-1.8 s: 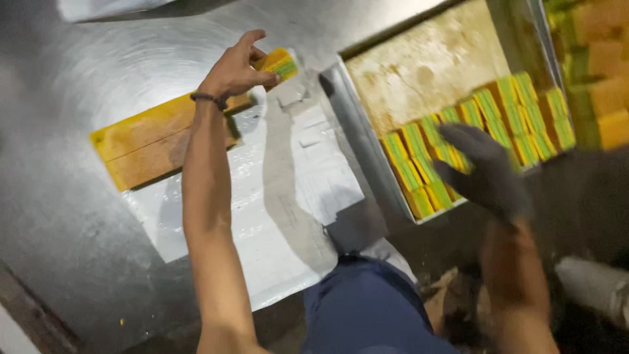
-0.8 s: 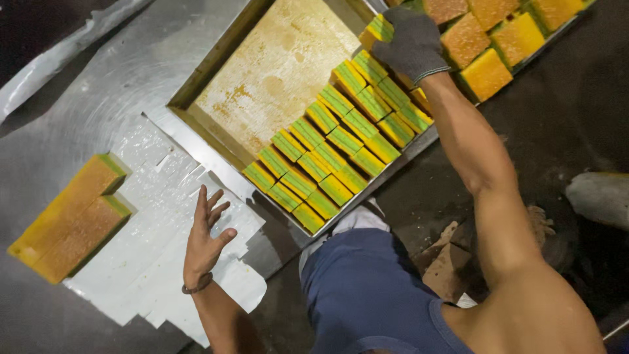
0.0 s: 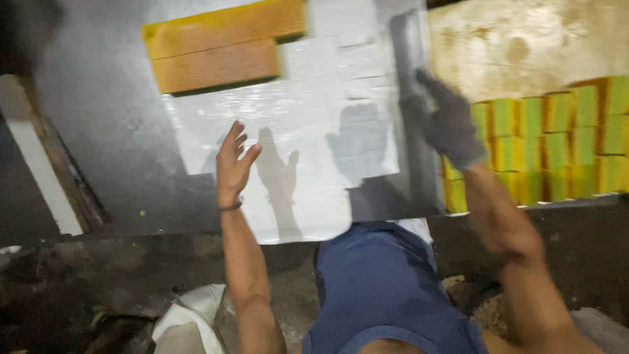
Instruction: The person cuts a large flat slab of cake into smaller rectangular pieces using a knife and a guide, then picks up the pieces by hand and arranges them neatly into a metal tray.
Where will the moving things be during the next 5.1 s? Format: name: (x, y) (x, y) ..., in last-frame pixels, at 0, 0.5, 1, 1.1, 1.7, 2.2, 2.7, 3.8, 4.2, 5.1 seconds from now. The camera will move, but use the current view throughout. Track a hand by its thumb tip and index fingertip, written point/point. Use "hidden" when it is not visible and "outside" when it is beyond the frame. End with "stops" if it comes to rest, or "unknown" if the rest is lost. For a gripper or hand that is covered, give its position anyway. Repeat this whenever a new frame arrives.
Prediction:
yellow-green layered cake piece: (262, 59) (268, 69) (194, 130) (185, 136) (315, 90) (435, 79) (445, 84) hidden hidden hidden
yellow-green layered cake piece: (232, 65) (232, 65) (270, 65) (265, 61) (418, 62) (450, 59) (465, 76) hidden hidden hidden
yellow-green layered cake piece: (171, 76) (171, 76) (171, 76) (171, 76) (171, 76) (171, 76) (171, 76) (161, 96) (202, 91) (450, 83)
yellow-green layered cake piece: (201, 71) (201, 71) (201, 71) (201, 71) (201, 71) (201, 71) (201, 71) (205, 87) (279, 96) (473, 81)
left hand: (258, 147)/(237, 122) (258, 105)/(253, 75) (196, 135)/(200, 108) (197, 150)/(193, 119) (327, 118)/(297, 73) (420, 102)/(426, 56) (429, 114)/(430, 66) (195, 94)/(169, 80) (218, 98)/(212, 81) (443, 74)/(427, 75)
right hand: (407, 102)/(420, 74) (277, 64)/(304, 41) (280, 67)/(303, 47) (267, 70)/(289, 44) (423, 72)/(438, 37) (436, 75)/(439, 59) (456, 89)/(449, 59) (224, 94)/(244, 60) (297, 108)/(312, 69) (452, 92)/(456, 72)

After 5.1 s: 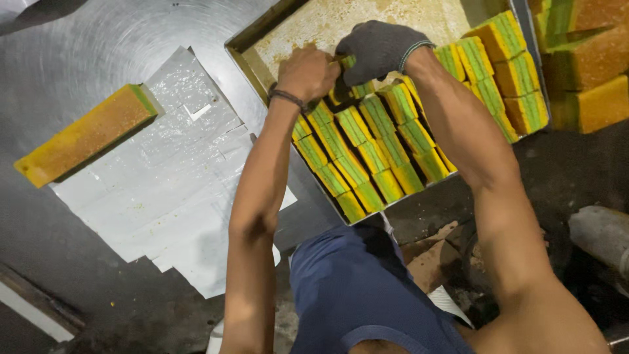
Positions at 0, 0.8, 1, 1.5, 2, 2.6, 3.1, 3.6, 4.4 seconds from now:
yellow-green layered cake piece: (329, 87) (352, 104) (358, 110) (358, 110) (358, 110) hidden hidden hidden hidden
yellow-green layered cake piece: (352, 73) (367, 98) (372, 106) (372, 106) (372, 106) hidden hidden hidden hidden
yellow-green layered cake piece: (106, 119) (106, 119) (137, 130) (155, 166) (169, 172) (354, 81) (345, 98) (298, 124) (296, 122)
yellow-green layered cake piece: (134, 104) (134, 104) (134, 104) (178, 151) (250, 147) (378, 62) (366, 87) (313, 120) (306, 119)
left hand: (335, 67)/(324, 72) (203, 98)/(186, 66) (147, 133)/(124, 98) (180, 155)/(171, 133) (195, 160)/(175, 139) (363, 66)/(346, 62) (354, 92)/(344, 77) (317, 142)/(299, 100) (311, 145)/(296, 99)
right hand: (345, 85)/(344, 61) (304, 81)/(294, 39) (239, 123)/(223, 92) (220, 138)/(200, 120) (278, 137)/(283, 107) (379, 66)/(385, 32) (358, 98)/(357, 72) (327, 126)/(307, 88) (318, 148)/(309, 99)

